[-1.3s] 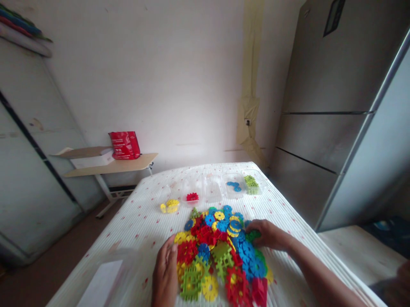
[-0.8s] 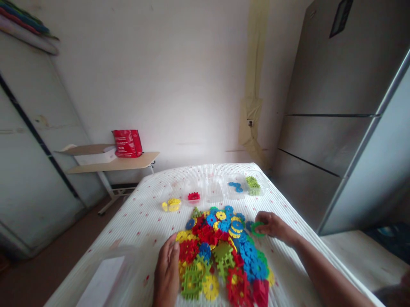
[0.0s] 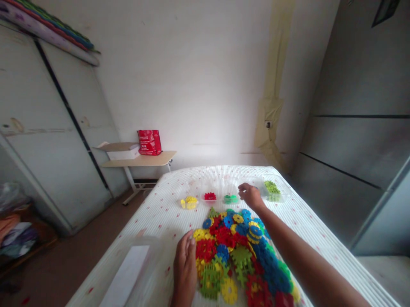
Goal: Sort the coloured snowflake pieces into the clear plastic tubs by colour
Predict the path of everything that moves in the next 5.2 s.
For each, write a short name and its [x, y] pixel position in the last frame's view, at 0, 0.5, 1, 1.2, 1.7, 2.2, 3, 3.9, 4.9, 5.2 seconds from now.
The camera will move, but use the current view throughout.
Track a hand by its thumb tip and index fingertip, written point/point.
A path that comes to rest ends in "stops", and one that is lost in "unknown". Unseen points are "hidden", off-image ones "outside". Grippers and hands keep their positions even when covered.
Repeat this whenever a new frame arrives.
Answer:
lime green lattice piece: [213, 213] [213, 213] [212, 212] [211, 209] [239, 242] [238, 254] [241, 238] [283, 183] hidden hidden
lime green gear piece: [242, 256] [242, 256] [242, 256] [242, 256] [242, 256] [240, 263] [242, 242] [282, 186] hidden hidden
right hand: [242, 194]/[238, 191] [220, 211]/[217, 211] [214, 215]/[213, 212] [222, 212]/[212, 204] [251, 245]/[242, 245] [252, 261]/[244, 261] [252, 247]/[246, 242] [286, 186]/[286, 184] [259, 220]/[256, 222] [232, 263]/[223, 264]

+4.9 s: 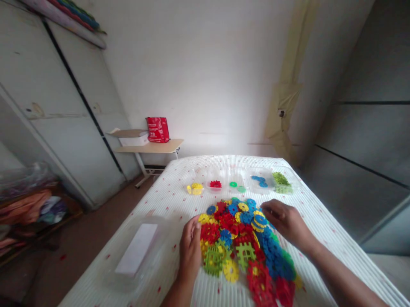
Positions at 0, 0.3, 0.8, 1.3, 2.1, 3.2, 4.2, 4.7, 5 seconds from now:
bunch of lime green lattice pieces: [215, 260] [215, 260] [215, 260] [212, 271] [208, 272] [207, 274] [245, 214] [281, 171] [278, 172]
right hand: [265, 210]/[262, 212] [235, 248]/[226, 247] [231, 251]/[219, 245] [232, 251]/[230, 254] [215, 265]/[214, 266] [210, 264]/[212, 264] [247, 223]/[245, 202] [280, 171]/[286, 169] [276, 171]/[281, 170]

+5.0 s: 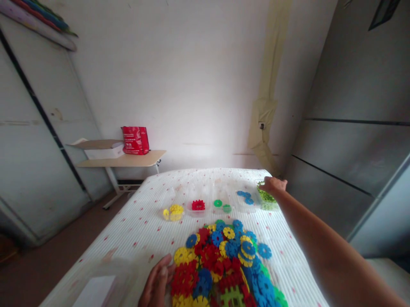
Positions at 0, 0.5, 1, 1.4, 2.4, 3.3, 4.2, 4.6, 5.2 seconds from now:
lime green lattice pieces: [232, 298] [232, 298] hidden hidden [210, 263] [232, 290] [248, 257] [254, 244] [277, 243]
right hand: [261, 186]/[266, 184] [269, 191]/[269, 193] outside [234, 299]/[231, 296] [221, 261]/[220, 270] [235, 273]/[226, 276] unknown

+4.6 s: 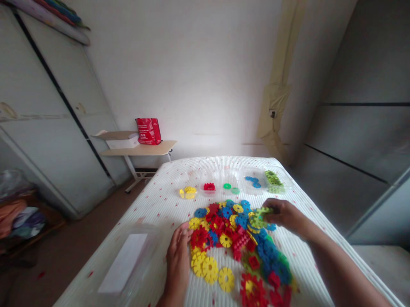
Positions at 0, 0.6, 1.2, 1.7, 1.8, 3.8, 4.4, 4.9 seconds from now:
lime green lattice pieces: [259, 217] [281, 220] [281, 219] [280, 218] [280, 218] [271, 175] [271, 176] [274, 176]
right hand: [265, 222]/[265, 218] [290, 209]/[287, 205] [283, 217]/[288, 211] [278, 222]/[287, 216] [278, 222]/[286, 216] [274, 169]/[277, 167] [273, 172]/[277, 170] [279, 167]/[276, 167]

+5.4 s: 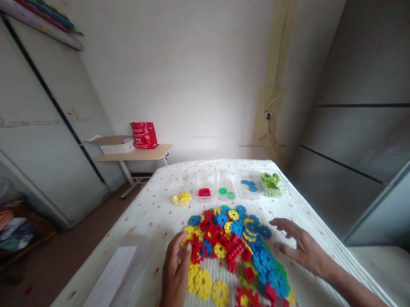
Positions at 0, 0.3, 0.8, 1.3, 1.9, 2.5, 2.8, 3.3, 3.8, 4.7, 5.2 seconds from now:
pile of mixed coloured snowflake pieces: [233, 251] [230, 249] [225, 249] [227, 246] [226, 249] [227, 251] stops
red snowflake piece: hidden hidden hidden hidden hidden hidden hidden hidden hidden [211, 233] [209, 189]
left hand: [187, 246]/[185, 235] [201, 254]/[197, 235] [203, 257]/[204, 237] [187, 248]/[188, 235] [203, 229]/[200, 218] [204, 238]/[205, 226] [199, 234]/[204, 230] [200, 236]/[205, 237] [199, 236]/[204, 240] [183, 228]/[189, 226] [183, 228]/[188, 225]
right hand: [278, 249]/[269, 228] outside/[263, 279] [238, 272]/[231, 240] [216, 257]/[203, 235] [228, 221]/[228, 207] [230, 231]/[222, 222] [240, 241]/[227, 238] [222, 253]/[214, 232] [218, 232]/[214, 221] [214, 239]/[210, 230] [211, 194]/[209, 186]

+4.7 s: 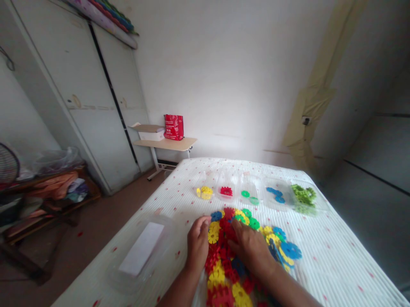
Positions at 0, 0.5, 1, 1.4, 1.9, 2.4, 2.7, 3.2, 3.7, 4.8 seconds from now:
red snowflake piece: [232, 232] [234, 188] [227, 189] [227, 189] [227, 189] [227, 189] [227, 189] hidden hidden hidden
red snowflake piece: hidden hidden hidden hidden [231, 237] [236, 226] [236, 200] [229, 185] stops
left hand: [207, 220]/[211, 219] [206, 220]/[210, 219] [207, 220]/[211, 219] [208, 225]/[214, 219] [211, 231]/[219, 219] [211, 230]/[219, 221] [211, 230]/[220, 222] [209, 231]/[217, 220] stops
right hand: [236, 239]/[232, 229] [237, 193]/[235, 186] [256, 199]/[253, 197] [244, 233]/[232, 228] [235, 245]/[228, 237] [238, 235]/[233, 228] [236, 207]/[235, 199] [232, 198]/[227, 198] [227, 227]/[225, 213] [232, 232]/[227, 211]

